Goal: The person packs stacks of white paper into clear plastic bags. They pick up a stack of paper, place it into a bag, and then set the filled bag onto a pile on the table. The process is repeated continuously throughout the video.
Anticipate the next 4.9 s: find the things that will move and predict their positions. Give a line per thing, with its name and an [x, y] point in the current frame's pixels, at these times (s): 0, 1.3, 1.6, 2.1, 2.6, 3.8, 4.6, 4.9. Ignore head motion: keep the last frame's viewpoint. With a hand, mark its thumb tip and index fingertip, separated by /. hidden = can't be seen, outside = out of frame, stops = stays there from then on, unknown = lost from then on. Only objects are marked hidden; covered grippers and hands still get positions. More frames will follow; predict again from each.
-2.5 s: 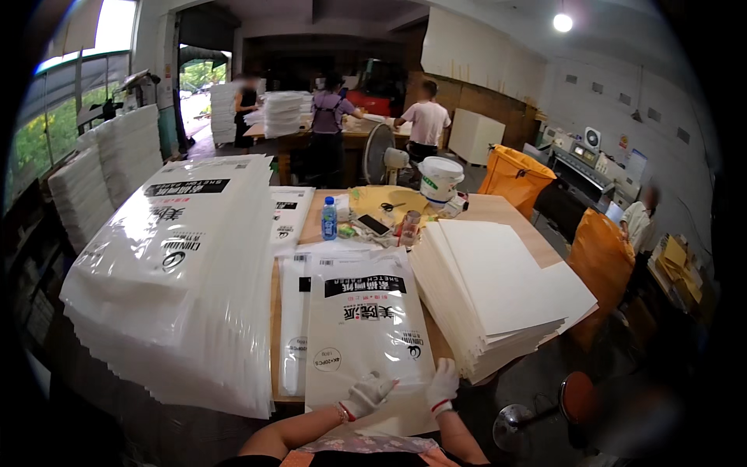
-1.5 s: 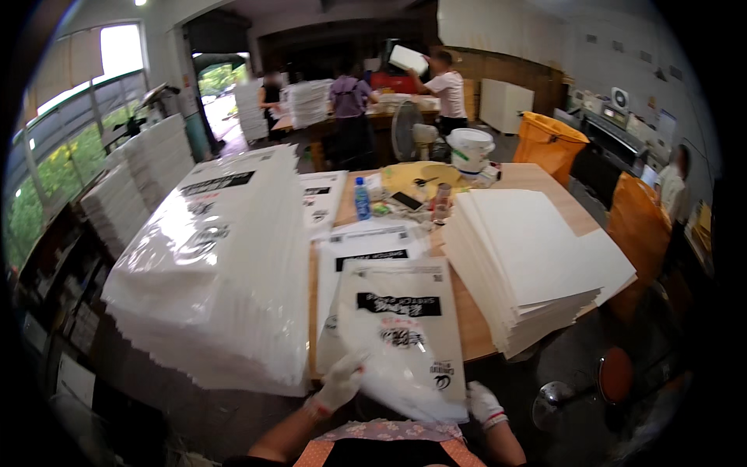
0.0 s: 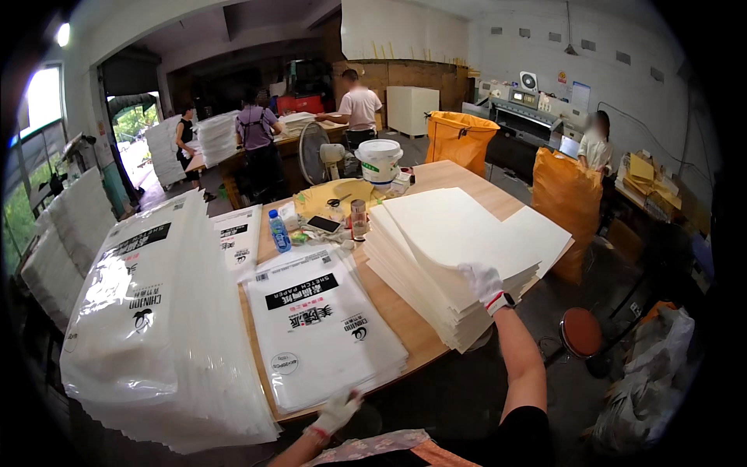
printed clear plastic bag: [317, 325] [306, 325] [339, 310] [336, 317] [348, 372] [135, 286] [124, 286] [124, 286]
stack of white paper: [449, 233] [398, 362] [377, 355] [355, 349] [351, 378] [135, 286] [124, 286] [124, 286]
left hand: [361, 400]/[359, 398] [331, 328]/[332, 334] [408, 347]/[403, 323] [313, 379]/[312, 371] [324, 447]/[316, 437] [79, 376]/[75, 364] [383, 392]/[385, 390] [414, 346]/[422, 340]
right hand: [463, 272]/[464, 266] [427, 410]/[434, 399] [400, 373]/[408, 362] [400, 332]/[410, 314] [440, 395]/[422, 397] [198, 389]/[193, 387] [453, 307]/[458, 279] [445, 315]/[440, 307]

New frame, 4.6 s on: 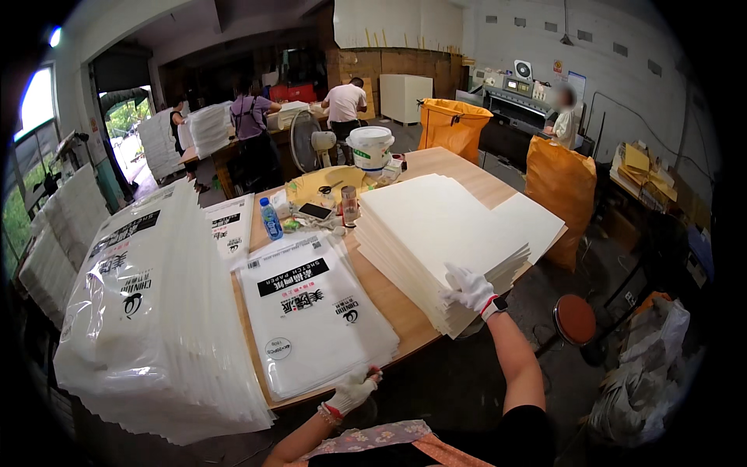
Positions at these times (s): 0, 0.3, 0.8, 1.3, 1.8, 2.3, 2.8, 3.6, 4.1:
printed clear plastic bag: [313, 309] [313, 309] [313, 309] [306, 310] [309, 280] [304, 295] [330, 313] [315, 320] [114, 274]
stack of white paper: [444, 228] [445, 240] [428, 298] [419, 331] [366, 336] [342, 335] [347, 352] [317, 320] [114, 274]
left hand: [376, 378]/[378, 375] [405, 330]/[413, 325] [393, 376]/[391, 353] [335, 341]/[333, 345] [389, 333]/[384, 311] [304, 352]/[293, 339] [293, 396]/[289, 388] [284, 372]/[288, 371] [50, 348]/[43, 338]
right hand: [445, 291]/[450, 263] [436, 299]/[431, 291] [443, 345]/[431, 339] [436, 387]/[438, 376] [387, 355]/[396, 347] [393, 293]/[392, 292] [413, 365]/[411, 357] [385, 363]/[372, 362] [169, 355]/[166, 359]

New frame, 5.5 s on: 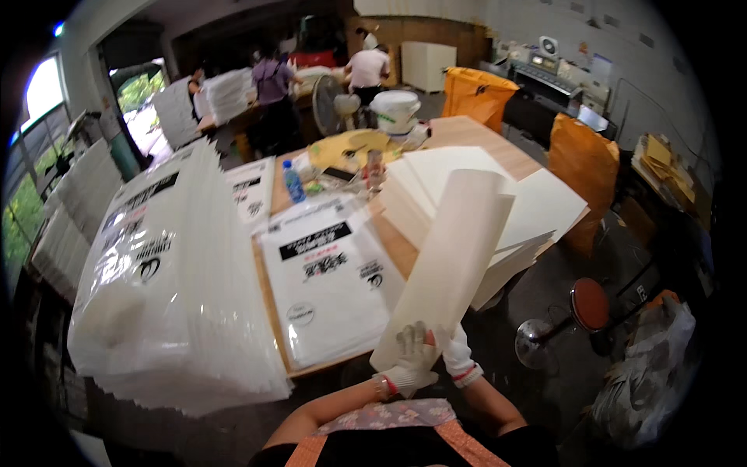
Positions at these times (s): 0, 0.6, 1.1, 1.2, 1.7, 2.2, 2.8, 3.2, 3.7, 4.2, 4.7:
printed clear plastic bag: [329, 277] [313, 269] [329, 266] [338, 263] [360, 328] [353, 306] [121, 243] [128, 242] stops
stack of white paper: [449, 269] [395, 330] [361, 302] [364, 295] [363, 332] [353, 304] [122, 243] stops
stack of white paper: [438, 169] [438, 169] [438, 169] [438, 169] [438, 169] [438, 169] [438, 169] [468, 191] [473, 228] [444, 272] [390, 321]
left hand: [422, 355]/[422, 327] [341, 260]/[345, 268] [384, 326]/[384, 304] [364, 327]/[361, 311] [328, 409]/[328, 403] [325, 346]/[327, 343] [47, 325]/[47, 312] [262, 401]/[258, 400] [411, 299]/[421, 296] [428, 363]/[423, 328] [341, 282]/[339, 285]
right hand: [447, 324]/[445, 313] [443, 375]/[452, 369] [420, 293]/[431, 270] [425, 285]/[431, 267] [448, 370]/[449, 348] [428, 346]/[418, 344] [186, 329]/[186, 332] [449, 255]/[449, 231] [445, 303]/[440, 292] [440, 328]/[443, 317] [444, 368]/[449, 358]

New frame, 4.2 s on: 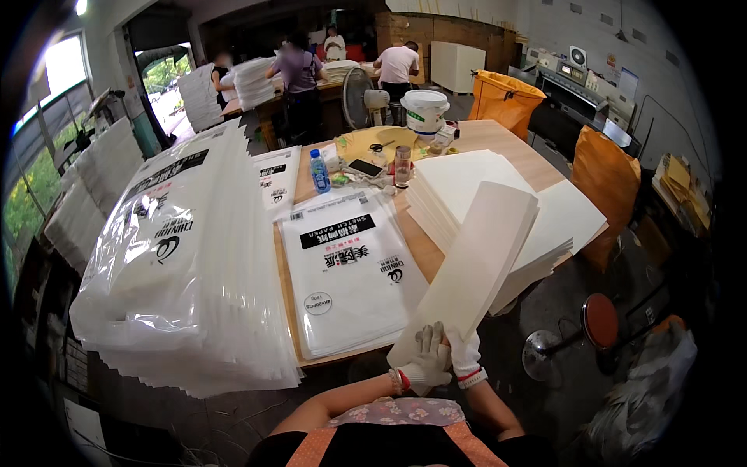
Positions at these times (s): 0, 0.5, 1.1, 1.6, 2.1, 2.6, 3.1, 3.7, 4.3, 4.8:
printed clear plastic bag: [348, 266] [340, 267] [364, 240] [379, 314] [375, 310] [151, 178] [150, 218] stops
stack of white paper: [469, 274] [423, 321] [381, 286] [380, 319] [375, 310] [152, 178] [150, 218] stops
printed clear plastic bag: hidden hidden [352, 267] [352, 267] [352, 267] [352, 267] [352, 267] [352, 267] [352, 267] [333, 259]
stack of white paper: [461, 181] [461, 181] [461, 181] [461, 181] [461, 181] [461, 181] [461, 181] [521, 218] [452, 288] [382, 321]
left hand: [441, 365]/[441, 329] [362, 277]/[359, 280] [403, 325]/[409, 307] [333, 401]/[335, 396] [338, 354]/[340, 353] [40, 277]/[41, 261] [241, 398]/[236, 394] [445, 300]/[453, 301] [429, 359]/[427, 329] [364, 258]/[363, 260]
right hand: [457, 331]/[460, 320] [457, 371]/[463, 361] [439, 281]/[449, 278] [458, 371]/[459, 348] [448, 360]/[443, 354] [249, 291]/[229, 284] [452, 286]/[455, 255] [484, 285]/[480, 277] [451, 324]/[458, 313] [447, 368]/[458, 362]

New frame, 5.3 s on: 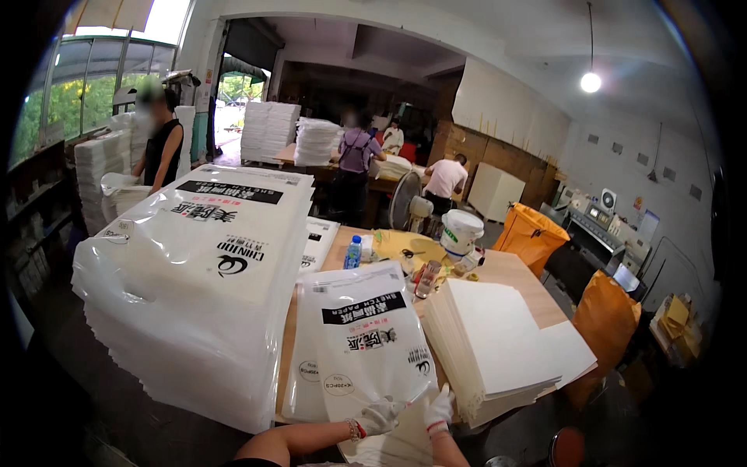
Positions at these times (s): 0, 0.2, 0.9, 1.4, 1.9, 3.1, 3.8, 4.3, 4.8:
printed clear plastic bag: [371, 339] [343, 340] [371, 354] [369, 409] [375, 392] [218, 221] stops
stack of white paper: [376, 374] [362, 386] [361, 404] [366, 415] [373, 392] [218, 221] stops
printed clear plastic bag: [303, 350] [303, 350] [303, 350] [303, 350] [303, 350] [303, 350] [303, 350] [360, 349] [364, 330]
stack of white paper: [504, 333] [504, 333] [504, 333] [504, 333] [504, 333] [507, 333] [461, 393] [459, 400] [404, 419]
left hand: [397, 413]/[402, 399] [370, 406]/[372, 396] [306, 401]/[299, 395] outside [351, 414]/[352, 413] [289, 449]/[288, 446] [402, 417]/[406, 405] [360, 398]/[355, 389] [416, 368]/[419, 358]
right hand: [428, 397]/[448, 387] [419, 386]/[429, 371] [422, 405]/[428, 394] [426, 465]/[434, 447] [421, 429]/[414, 421] [483, 389]/[498, 362] [506, 413]/[499, 411] [449, 438]/[453, 432] [419, 441]/[430, 439]

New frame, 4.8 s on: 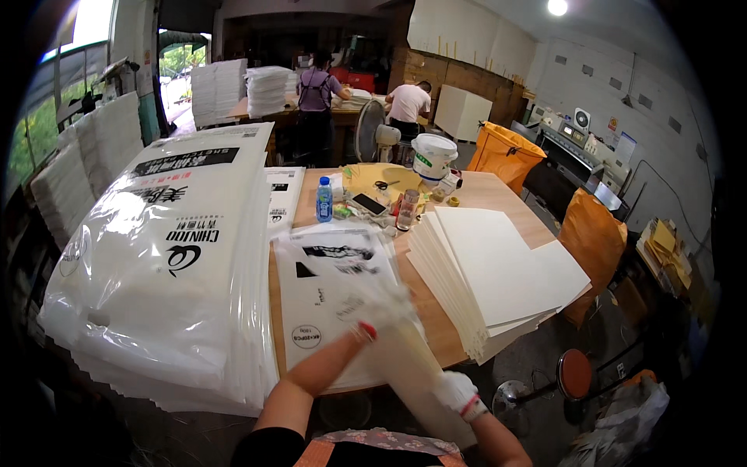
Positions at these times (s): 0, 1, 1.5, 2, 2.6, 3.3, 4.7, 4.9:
printed clear plastic bag: [350, 286] [368, 358] [368, 329] [152, 208] [163, 209] stops
stack of white paper: [411, 368] [366, 362] [365, 328] [152, 208] [163, 209] stops
stack of white paper: [502, 263] [502, 263] [502, 263] [502, 263] [500, 265] [470, 340] [380, 343] [377, 341]
left hand: [413, 313]/[415, 302] [316, 435]/[317, 433] [351, 373]/[357, 373] [25, 251]/[27, 237] [304, 427]/[299, 423] [414, 382]/[415, 363] [396, 375]/[402, 358] [378, 385]/[376, 372]
right hand: [431, 389]/[441, 385] [443, 416]/[442, 403] [413, 388]/[401, 378] [231, 331]/[221, 331] [489, 318]/[500, 296] [485, 366]/[476, 361] [436, 344]/[439, 340] [440, 346]/[444, 346]

